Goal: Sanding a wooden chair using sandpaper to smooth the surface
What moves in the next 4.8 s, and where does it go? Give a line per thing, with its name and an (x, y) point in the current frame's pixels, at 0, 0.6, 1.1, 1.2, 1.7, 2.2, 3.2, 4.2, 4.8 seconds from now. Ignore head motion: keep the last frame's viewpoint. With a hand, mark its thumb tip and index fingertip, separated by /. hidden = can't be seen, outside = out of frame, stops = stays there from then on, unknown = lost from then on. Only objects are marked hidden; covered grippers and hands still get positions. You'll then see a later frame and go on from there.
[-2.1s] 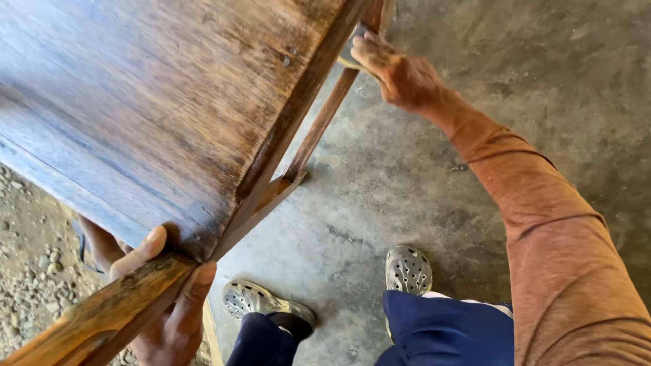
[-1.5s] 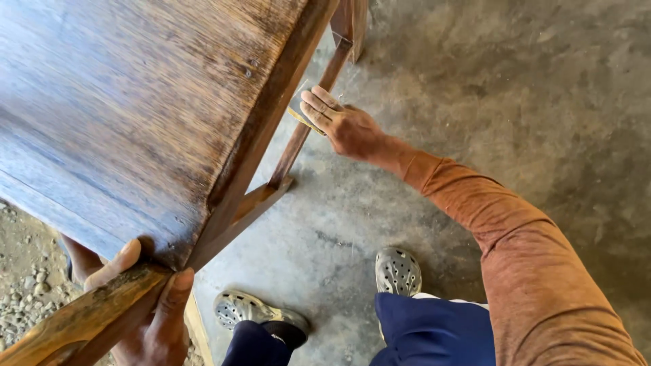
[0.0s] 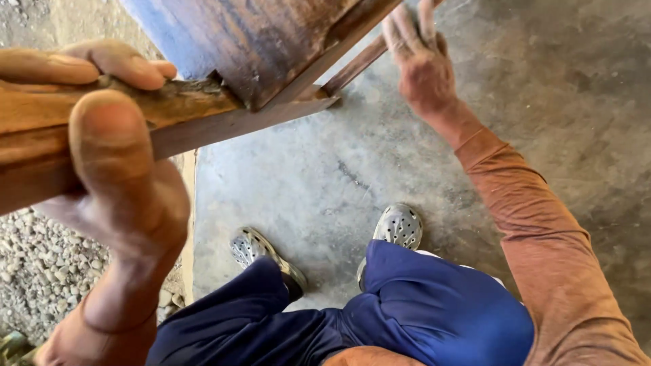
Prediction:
wooden chair: (244, 51) (262, 59) (199, 90) (207, 100) (223, 115) (269, 100) (265, 106) (289, 96) (273, 102)
sandpaper block: (415, 25) (358, 72) (338, 91) (339, 95) (342, 117) (341, 124) hidden hidden hidden
left hand: (106, 108)/(65, 74) (185, 77)/(149, 49) (84, 173)/(44, 136) (88, 177)/(42, 141) (123, 153)/(129, 133) (179, 164)/(139, 164) (149, 150)/(158, 161) (170, 206)/(123, 232) (177, 176)/(141, 203)
right hand: (393, 52)/(379, 26) (358, 92)/(341, 72) (332, 104)/(319, 86) (368, 82)/(355, 65) (336, 115)/(343, 100) (337, 113)/(326, 97) (335, 131)/(318, 118) (346, 126)/(341, 122) (336, 128)/(324, 115)

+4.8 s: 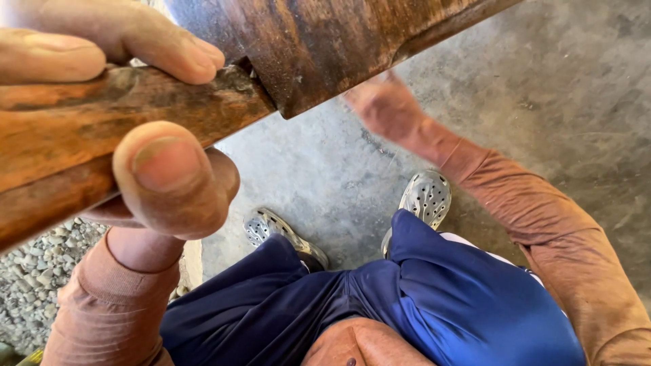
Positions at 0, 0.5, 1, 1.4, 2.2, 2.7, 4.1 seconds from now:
wooden chair: (310, 46) (304, 47) (330, 26) outside outside outside outside
sandpaper block: hidden hidden (354, 67) (351, 75) (354, 72) (356, 71) (365, 59)
left hand: (179, 140)/(139, 177) (180, 134)/(116, 98) (172, 76)/(185, 59) (202, 119)/(197, 51) (297, 99)/(243, 33) (252, 91)/(225, 32) (294, 74)/(265, 0)
right hand: (350, 90)/(338, 74) (352, 89)/(342, 72) (342, 97)/(330, 68) (345, 102)/(328, 79) (339, 92)/(325, 71) (341, 98)/(329, 76) (348, 77)/(355, 52)

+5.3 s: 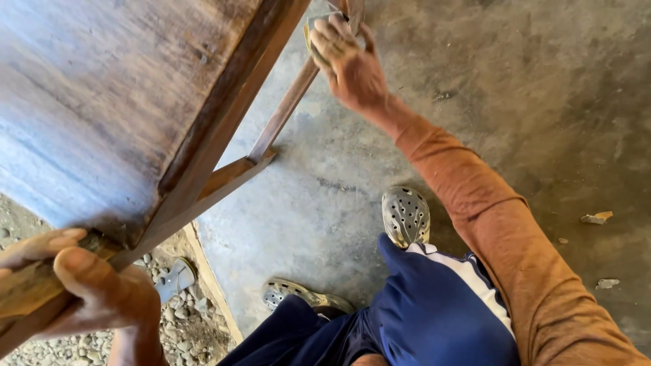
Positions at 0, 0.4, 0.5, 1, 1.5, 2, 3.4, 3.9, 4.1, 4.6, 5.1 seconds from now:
wooden chair: (132, 107) (108, 137) (111, 146) (144, 155) (191, 106) (137, 137) hidden hidden hidden (125, 118) (107, 91)
sandpaper block: (325, 36) (336, 28) (338, 26) (365, 6) outside (356, 195) (273, 123) (264, 129) (257, 120) (267, 138) (260, 129)
left hand: (58, 249)/(43, 241) (121, 248)/outside (120, 260)/outside (94, 277)/(84, 242) (23, 226)/outside (297, 266)/(272, 219) (287, 137)/(267, 115) (282, 136)/(251, 121) (277, 134)/(246, 121) (259, 139)/(269, 124) (259, 146)/(252, 107)

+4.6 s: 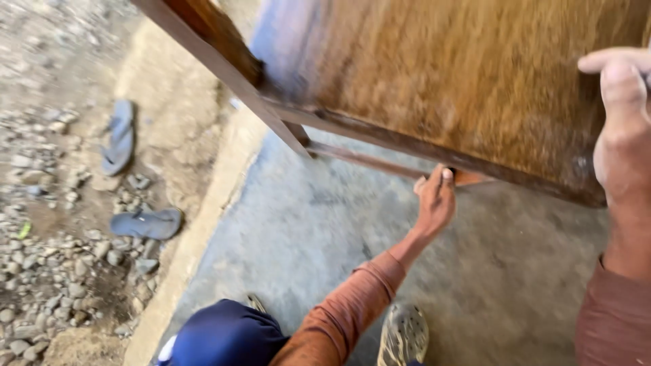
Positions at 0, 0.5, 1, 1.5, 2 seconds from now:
wooden chair: (427, 86) (440, 69) (443, 66) (442, 63) (422, 75)
sandpaper block: (446, 175) (457, 168) (463, 160) (469, 168) (474, 177)
left hand: (447, 172)/(452, 170) (455, 176)/(458, 153) (464, 165)/(462, 143) (470, 184)/(470, 157) (468, 181)/(477, 167)
right hand: (619, 61)/(586, 67) outside/(612, 47) outside/(619, 40) outside outside/(638, 69)

